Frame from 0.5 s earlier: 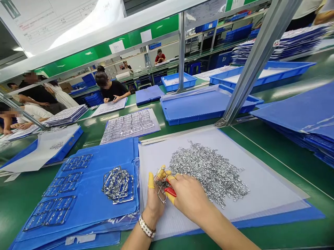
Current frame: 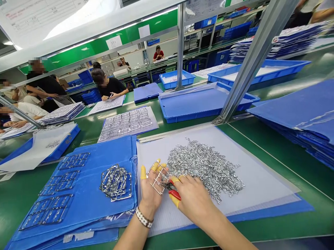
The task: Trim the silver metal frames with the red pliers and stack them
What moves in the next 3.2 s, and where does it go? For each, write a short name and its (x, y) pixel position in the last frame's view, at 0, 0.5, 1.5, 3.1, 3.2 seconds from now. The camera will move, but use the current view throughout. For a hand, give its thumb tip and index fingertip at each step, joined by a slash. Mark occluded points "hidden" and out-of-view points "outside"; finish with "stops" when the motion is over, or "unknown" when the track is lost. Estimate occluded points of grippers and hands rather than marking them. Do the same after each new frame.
red-handled pliers: (173, 192) (170, 190) (173, 181) hidden (149, 175)
left hand: (144, 165)/(159, 160) (145, 166)/(158, 160) (145, 166)/(160, 161) (109, 173)/(103, 160) (101, 174)/(96, 166)
right hand: (175, 190)/(174, 183) (172, 190)/(171, 183) (176, 181)/(176, 177) unknown

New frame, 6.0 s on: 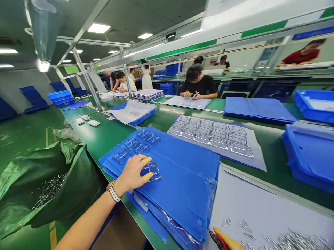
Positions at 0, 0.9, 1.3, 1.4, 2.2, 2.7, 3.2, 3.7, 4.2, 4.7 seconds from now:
red-handled pliers: hidden outside (250, 244) (246, 240) outside outside outside outside outside outside
silver metal frame: (150, 172) (224, 208) (233, 219) (233, 219) (235, 226) (236, 230) (246, 243) (249, 245) (250, 248) (253, 248)
left hand: (151, 176)/(154, 161) (215, 183)/(232, 184) (225, 194)/(245, 200) (228, 197)/(246, 201) (238, 211)/(246, 206) (240, 214)/(248, 212) (246, 220)/(264, 225) (250, 223)/(266, 226) (251, 225)/(268, 229) (247, 221)/(269, 228)

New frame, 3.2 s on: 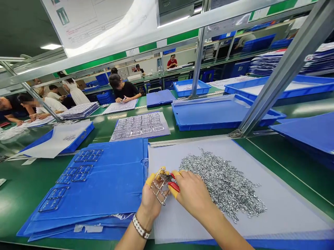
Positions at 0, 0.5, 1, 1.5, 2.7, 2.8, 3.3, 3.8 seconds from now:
red-handled pliers: (173, 183) (176, 184) (175, 185) (181, 191) (174, 194) (179, 191) (189, 179) (176, 203)
silver metal frame: (161, 186) (162, 186) (163, 187) (164, 185) (160, 180) (161, 180) (177, 173) (167, 188)
left hand: (156, 173)/(164, 168) (158, 173)/(166, 168) (159, 173)/(166, 169) (158, 172)/(166, 168) (154, 170)/(160, 166) (155, 171)/(161, 165) (169, 183)/(162, 164) (157, 170)/(168, 166)
right hand: (175, 183)/(175, 177) (177, 183)/(176, 178) (178, 185)/(178, 179) (182, 189)/(182, 184) (181, 195)/(177, 190) (179, 191)/(177, 185) (181, 179)/(181, 171) (177, 206)/(169, 193)

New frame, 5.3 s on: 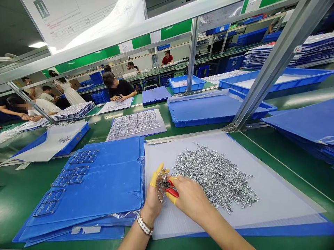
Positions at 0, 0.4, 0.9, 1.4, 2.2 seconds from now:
red-handled pliers: (170, 188) (176, 182) (176, 183) (180, 188) (176, 192)
left hand: (156, 172)/(162, 165) (156, 171)/(167, 167) (157, 172)/(167, 168) (152, 168)/(164, 164) (151, 166)/(162, 163)
right hand: (171, 191)/(170, 182) (176, 183)/(178, 178) (177, 183)/(178, 181) (181, 189)/(182, 184) (179, 191)/(177, 185)

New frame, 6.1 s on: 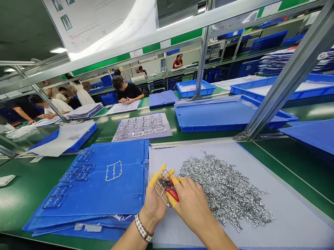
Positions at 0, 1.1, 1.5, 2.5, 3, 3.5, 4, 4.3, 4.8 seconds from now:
red-handled pliers: (171, 190) (170, 193) (170, 192) (178, 186) (178, 186) (185, 194) (182, 194) (179, 197) (177, 199)
left hand: (156, 171)/(165, 164) (154, 171)/(164, 167) (154, 171)/(164, 166) (157, 170)/(171, 169) (159, 173)/(171, 170) (154, 169)/(169, 169) (156, 170)/(169, 169) (153, 167)/(166, 166) (155, 168)/(167, 166)
right hand: (173, 189)/(171, 179) (172, 192)/(170, 181) (172, 192)/(171, 182) (179, 186)/(179, 179) (180, 186)/(179, 179) (187, 194)/(187, 186) (188, 193)/(186, 189) (181, 196)/(180, 186) (179, 197)/(178, 189)

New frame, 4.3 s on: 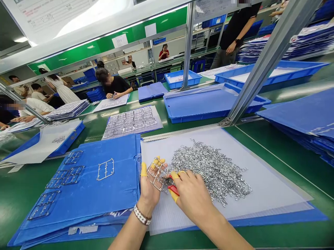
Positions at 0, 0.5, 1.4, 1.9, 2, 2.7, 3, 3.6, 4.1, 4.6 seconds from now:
red-handled pliers: (172, 185) (170, 187) (172, 177) (166, 186) (166, 182) (165, 181) (171, 177) (171, 176) (175, 178) (172, 181)
silver metal frame: (157, 174) (158, 174) (166, 161) (156, 180) (156, 180) (156, 179) (158, 180) (158, 180) stops
left hand: (145, 161)/(158, 158) (147, 162)/(158, 158) (146, 167)/(146, 154) (146, 161)/(159, 158) (144, 162)/(158, 158) (146, 164)/(158, 159) (146, 163)/(161, 161) (147, 163)/(162, 161) (145, 163)/(160, 160) (146, 163)/(159, 158)
right hand: (174, 185)/(172, 175) (172, 186)/(171, 179) (168, 177)/(165, 169) (164, 189)/(161, 177) (166, 183)/(165, 174) (164, 184)/(163, 175) (172, 178)/(172, 171) (170, 177)/(171, 169) (175, 178)/(176, 172) (176, 181)/(176, 177)

